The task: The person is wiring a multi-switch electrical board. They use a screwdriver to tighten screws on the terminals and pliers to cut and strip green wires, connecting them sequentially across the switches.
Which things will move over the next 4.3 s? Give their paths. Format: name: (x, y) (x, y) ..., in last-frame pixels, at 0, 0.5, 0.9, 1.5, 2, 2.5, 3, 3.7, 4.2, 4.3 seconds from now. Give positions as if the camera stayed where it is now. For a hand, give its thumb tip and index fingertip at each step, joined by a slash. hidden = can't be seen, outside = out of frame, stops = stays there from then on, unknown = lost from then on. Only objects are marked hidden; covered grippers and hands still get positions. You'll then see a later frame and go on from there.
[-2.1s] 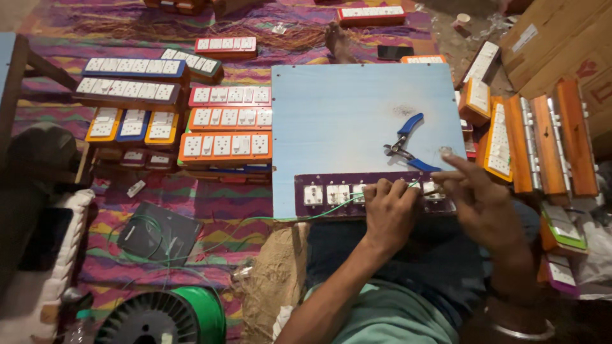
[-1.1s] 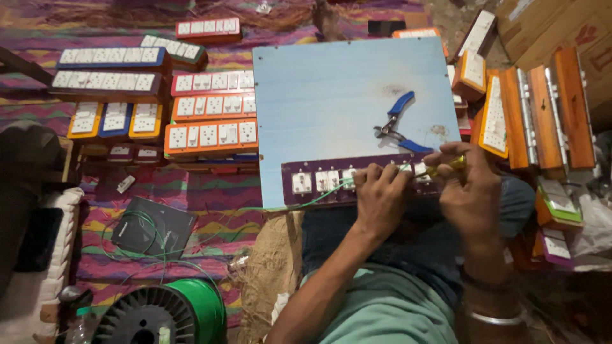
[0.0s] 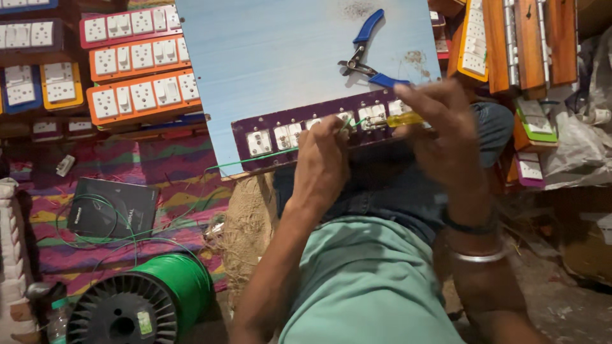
yellow screwdriver: (397, 120) (416, 141) (428, 139) (418, 116) (399, 111) (386, 112) (385, 103) (382, 101) (372, 113) (384, 109)
green wire: (277, 154) (271, 151) (269, 149) (277, 140) (275, 139) (271, 139) (271, 142) (267, 140) (272, 144) (271, 146)
left hand: (346, 131)/(342, 122) (346, 141)/(357, 123) (347, 132)/(353, 122) (357, 132)/(356, 123) (359, 125)/(356, 114) (366, 121)/(352, 122) (366, 122)/(352, 122) (360, 123)/(353, 122) (364, 126)/(353, 125) (365, 126)/(353, 125)
right hand: (390, 118)/(405, 76) (436, 118)/(434, 109) (446, 119)/(443, 112) (426, 114)/(447, 100) (406, 108)/(428, 93) (382, 113)/(389, 80) (385, 104)/(380, 51) (375, 110)/(379, 38) (383, 107)/(378, 43) (387, 108)/(387, 48)

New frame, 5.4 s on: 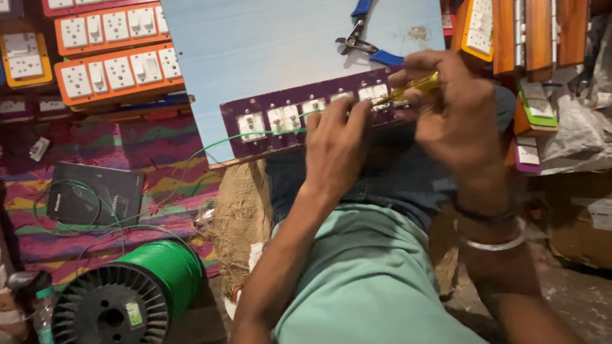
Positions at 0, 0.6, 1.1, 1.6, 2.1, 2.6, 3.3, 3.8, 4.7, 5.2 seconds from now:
yellow screwdriver: (406, 91) (370, 34) (339, 78) stops
blue-handled pliers: (358, 40) (358, 40) (374, 28) (463, 38) (366, 149) (381, 157) (450, 133) (424, 141) (416, 140) hidden
green wire: (273, 131) (257, 143) (256, 145) (259, 140) (258, 143) (268, 165) (258, 152) (284, 145) (294, 132) (290, 138)
purple switch panel: (320, 112) (334, 109) (335, 112) (342, 107) (344, 107) (350, 103) (350, 103) (346, 105) (338, 107) (334, 113)
left hand: (368, 119)/(365, 108) (347, 126)/(348, 118) (336, 126)/(342, 117) (335, 127)/(346, 112) (343, 130)/(347, 117) (349, 131)/(350, 118) (341, 125)/(325, 137) (366, 118)/(362, 109) (385, 113)/(388, 109) (382, 118)/(378, 115)
right hand: (415, 96)/(408, 61) (376, 25)/(375, 15) (375, 47)/(382, 10) (449, 57)/(443, 22) (365, 167)/(353, 153) (370, 179)/(373, 129) (419, 154)/(434, 119) (408, 154)/(423, 113) (411, 155)/(416, 123) (496, 91)/(514, 60)

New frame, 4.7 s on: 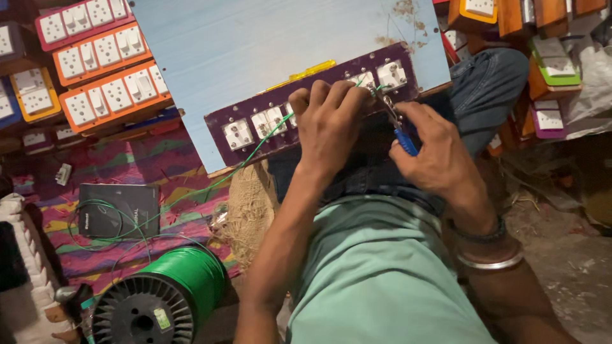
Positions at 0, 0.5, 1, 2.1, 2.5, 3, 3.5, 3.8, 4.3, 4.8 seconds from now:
yellow screwdriver: (304, 74) (304, 74) (304, 74) (354, 115) (337, 119) (330, 123) (323, 128) (331, 118) (436, 144) (384, 124)
blue-handled pliers: (399, 127) hidden hidden (345, 39) stops
green wire: (270, 136) (268, 142) (249, 160) (254, 160) (251, 160) (249, 161) (255, 161) (258, 160) (258, 159) (263, 158)
left hand: (362, 102)/(362, 98) (359, 108)/(354, 106) (334, 117)/(323, 113) (332, 114)/(321, 107) (331, 113)/(320, 107) (332, 113)/(322, 107) (330, 118)/(325, 104) (334, 119)/(331, 107) (334, 116)/(321, 115) (333, 119)/(324, 114)
right hand: (397, 142)/(398, 108) (479, 61)/(494, 24) unknown

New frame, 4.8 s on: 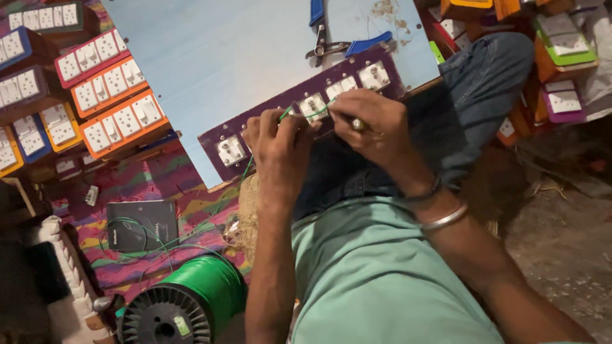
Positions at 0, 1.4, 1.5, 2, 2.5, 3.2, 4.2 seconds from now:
yellow screwdriver: (357, 124) (329, 123) (326, 130) (331, 128) (302, 114) (286, 118) hidden
purple switch panel: (302, 111) (293, 111) (291, 111) (289, 113) (286, 115) stops
left hand: (313, 123)/(303, 119) (308, 122)/(301, 109) (307, 119)/(300, 108) (312, 116)/(300, 108) (310, 113)/(294, 108) (308, 115)/(298, 110) (304, 115)/(296, 114)
right hand: (335, 113)/(337, 102) (314, 110)/(328, 100) (315, 111)/(323, 102) (323, 108)/(322, 89) (327, 103)/(343, 82) (292, 119)/(288, 79) (305, 116)/(257, 91)

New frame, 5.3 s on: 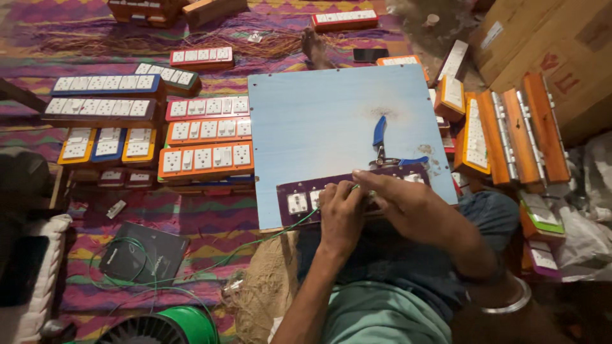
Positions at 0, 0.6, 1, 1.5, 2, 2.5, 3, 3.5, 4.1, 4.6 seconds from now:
yellow screwdriver: hidden hidden (385, 189) (394, 190) (392, 190) (391, 195) (392, 194) (392, 187) (374, 192) (360, 204)
green wire: (301, 221) (305, 220) (303, 219) (309, 217) (308, 218) (308, 218) (300, 219) (280, 220) (272, 208) (268, 211)
left hand: (364, 197)/(365, 194) (367, 197)/(367, 193) (367, 198)/(366, 193) (363, 203)/(367, 189) (371, 200)/(369, 191) (373, 199)/(373, 193) (338, 200)/(347, 185) (343, 204)/(339, 196) (349, 200)/(343, 195) (349, 204)/(345, 199)
right hand: (376, 199)/(360, 162) (379, 189)/(374, 152) (387, 192)/(381, 148) (398, 191)/(399, 150) (389, 193)/(392, 156) (388, 199)/(392, 155) (388, 198)/(385, 178) (380, 186)/(390, 176) (365, 194)/(377, 186) (357, 204)/(356, 189)

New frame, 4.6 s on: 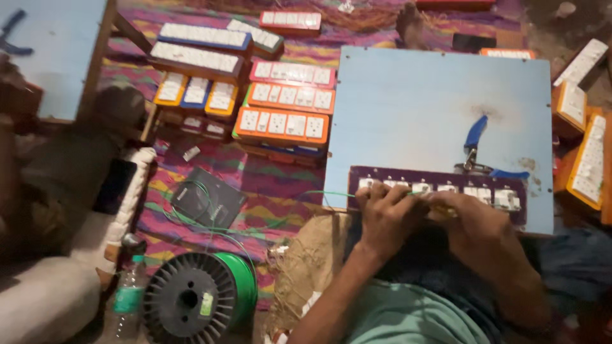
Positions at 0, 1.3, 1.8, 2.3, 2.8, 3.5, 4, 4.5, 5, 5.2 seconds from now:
yellow screwdriver: (440, 209) (449, 194) (431, 199) (440, 195) (435, 195) (449, 194) (448, 198) (445, 197) hidden hidden
green wire: (335, 194) (344, 195) (347, 192) (333, 191) (334, 193) (346, 189) stops
left hand: (423, 206)/(420, 199) (422, 200)/(421, 193) (414, 199)/(413, 190) (393, 204)/(401, 195) (403, 203)/(406, 192) (417, 205)/(418, 196) (415, 206)/(420, 198) (420, 209)/(421, 199) stops
right hand: (435, 209)/(439, 193) (436, 195)/(453, 173) (442, 200)/(434, 187) (433, 207)/(433, 183) (432, 203)/(431, 184) (436, 189)/(446, 172) (439, 201)/(436, 163) (441, 200)/(441, 162) (442, 192)/(452, 146) (444, 216)/(431, 174)

